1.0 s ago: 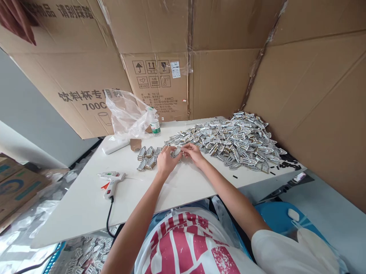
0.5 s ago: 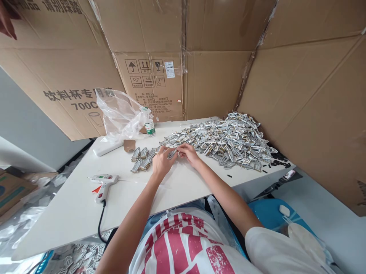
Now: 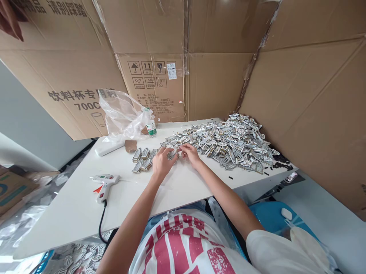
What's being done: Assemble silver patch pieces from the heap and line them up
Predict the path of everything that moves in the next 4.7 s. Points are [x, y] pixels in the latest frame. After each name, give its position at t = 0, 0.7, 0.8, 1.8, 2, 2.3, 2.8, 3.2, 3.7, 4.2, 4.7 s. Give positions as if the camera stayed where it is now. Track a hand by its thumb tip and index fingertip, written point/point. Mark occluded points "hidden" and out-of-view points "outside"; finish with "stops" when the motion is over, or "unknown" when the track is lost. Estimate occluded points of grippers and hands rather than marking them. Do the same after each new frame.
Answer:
silver striped patch: hidden hidden hidden [203, 141] [202, 141] [204, 141] [192, 145] [185, 146] [181, 146] [176, 149] [177, 152]
left hand: [176, 154]/[174, 151] [176, 156]/[173, 155] [176, 156]/[173, 155] [166, 150]/[168, 144] [168, 149]/[168, 143] [173, 150]/[173, 150] [174, 151]/[176, 150] [178, 154]/[178, 153] [175, 152]/[178, 149] [178, 153]/[178, 153] [180, 155]/[180, 153]
right hand: [180, 146]/[181, 148] [184, 147]/[185, 150] [184, 147]/[185, 150] [200, 143]/[205, 138] [200, 142]/[205, 137] [201, 141]/[203, 135] [195, 141]/[191, 140] [187, 143]/[184, 142] [182, 146]/[183, 142] [179, 149]/[177, 147] [178, 150]/[177, 150]

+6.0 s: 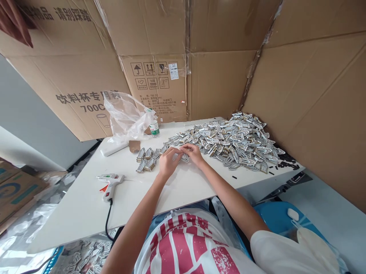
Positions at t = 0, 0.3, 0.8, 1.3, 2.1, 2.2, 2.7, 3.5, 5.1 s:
silver striped patch: [178, 151] [178, 151] [179, 150] [179, 149] [173, 152] [170, 150] [153, 147] [152, 149] hidden
left hand: [182, 153]/[182, 153] [181, 153]/[181, 153] [179, 151]/[181, 151] [172, 149]/[174, 149] [178, 152]/[172, 149] [173, 150]/[167, 147] [156, 148]/[149, 147] [156, 150]/[149, 150] [159, 147]/[159, 141]
right hand: [181, 149]/[180, 149] [181, 148]/[182, 149] [182, 147]/[185, 148] [184, 146]/[187, 147] [183, 145]/[186, 147] [185, 144]/[187, 146] [233, 183]/[225, 183] [266, 175]/[257, 176] [230, 164]/[239, 172]

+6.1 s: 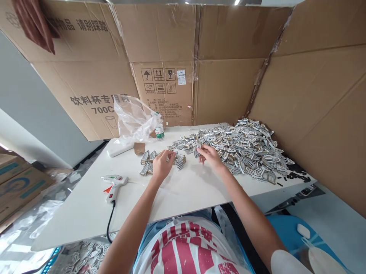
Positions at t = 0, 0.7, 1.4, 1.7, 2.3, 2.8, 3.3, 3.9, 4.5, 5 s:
silver striped patch: [197, 151] [187, 154] [183, 154] [182, 154] [179, 157] [160, 152] [158, 155] [156, 156] hidden hidden
left hand: [174, 154]/[174, 155] [181, 158]/[183, 158] [182, 159]/[185, 157] [184, 160]/[185, 157] [185, 159]/[184, 154] [164, 152]/[163, 150] [161, 156]/[159, 155] [160, 157]/[159, 157] [152, 151]/[154, 152] [148, 152]/[149, 146]
right hand: [197, 149]/[199, 153] [186, 156]/[187, 149] [187, 157]/[187, 151] [188, 157]/[187, 151] [187, 158]/[187, 150] [196, 150]/[192, 150] [199, 149]/[196, 149] [197, 149]/[198, 151] [213, 147]/[206, 149] [217, 148]/[208, 148]

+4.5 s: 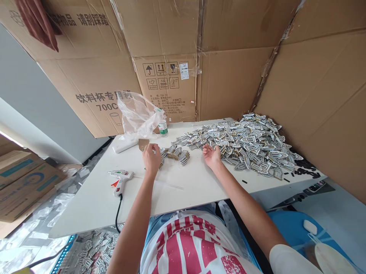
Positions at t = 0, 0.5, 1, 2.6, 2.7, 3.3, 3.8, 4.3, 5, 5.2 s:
silver striped patch: hidden hidden [210, 144] [197, 146] [192, 148] [188, 154] [188, 154] [190, 168] [190, 179] [191, 179]
left hand: [155, 147]/[158, 147] [152, 147]/[153, 141] [158, 144]/[159, 145] [181, 152]/[184, 151] [183, 153]/[186, 153] [185, 154]/[184, 159] [184, 155]/[183, 159] [186, 155]/[185, 158] [177, 172]/[176, 173] [175, 173]/[175, 169]
right hand: [217, 142]/[209, 145] [221, 143]/[211, 143] [219, 141]/[211, 141] [191, 154]/[198, 164] [191, 156]/[197, 164] [192, 159]/[197, 163] [191, 158]/[195, 162] [191, 157]/[190, 157] [193, 186]/[188, 176] [192, 184]/[189, 177]

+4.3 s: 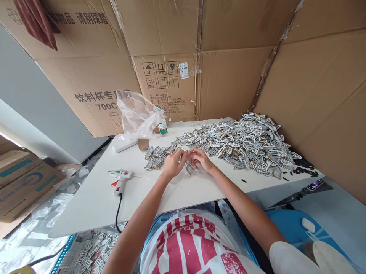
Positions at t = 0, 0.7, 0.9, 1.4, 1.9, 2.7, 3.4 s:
silver striped patch: [189, 167] [190, 178] [191, 178] [193, 174] [199, 160] [196, 144] hidden
left hand: [185, 154]/[185, 157] [177, 171]/[176, 172] [175, 172]/[175, 168] [179, 173]/[177, 171] [182, 172]/[180, 171] [192, 144]/[189, 146] [183, 146]/[180, 154]
right hand: [190, 156]/[190, 156] [192, 185]/[188, 175] [192, 183]/[189, 176] [193, 179]/[190, 171] [197, 164]/[197, 157] [201, 147]/[202, 142] [200, 149]/[200, 144]

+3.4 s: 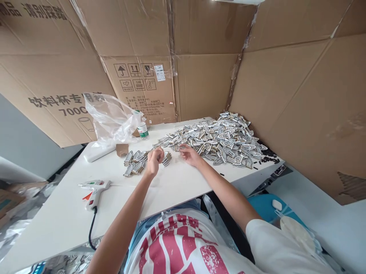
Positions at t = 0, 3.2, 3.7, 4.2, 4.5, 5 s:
silver striped patch: hidden [217, 153] [214, 152] [196, 152] [187, 152] [189, 150]
left hand: [161, 150]/[159, 158] [220, 157]/[210, 158] [219, 152]/[209, 157] [188, 154]/[192, 150] [184, 150]/[186, 148] [188, 154]/[186, 163]

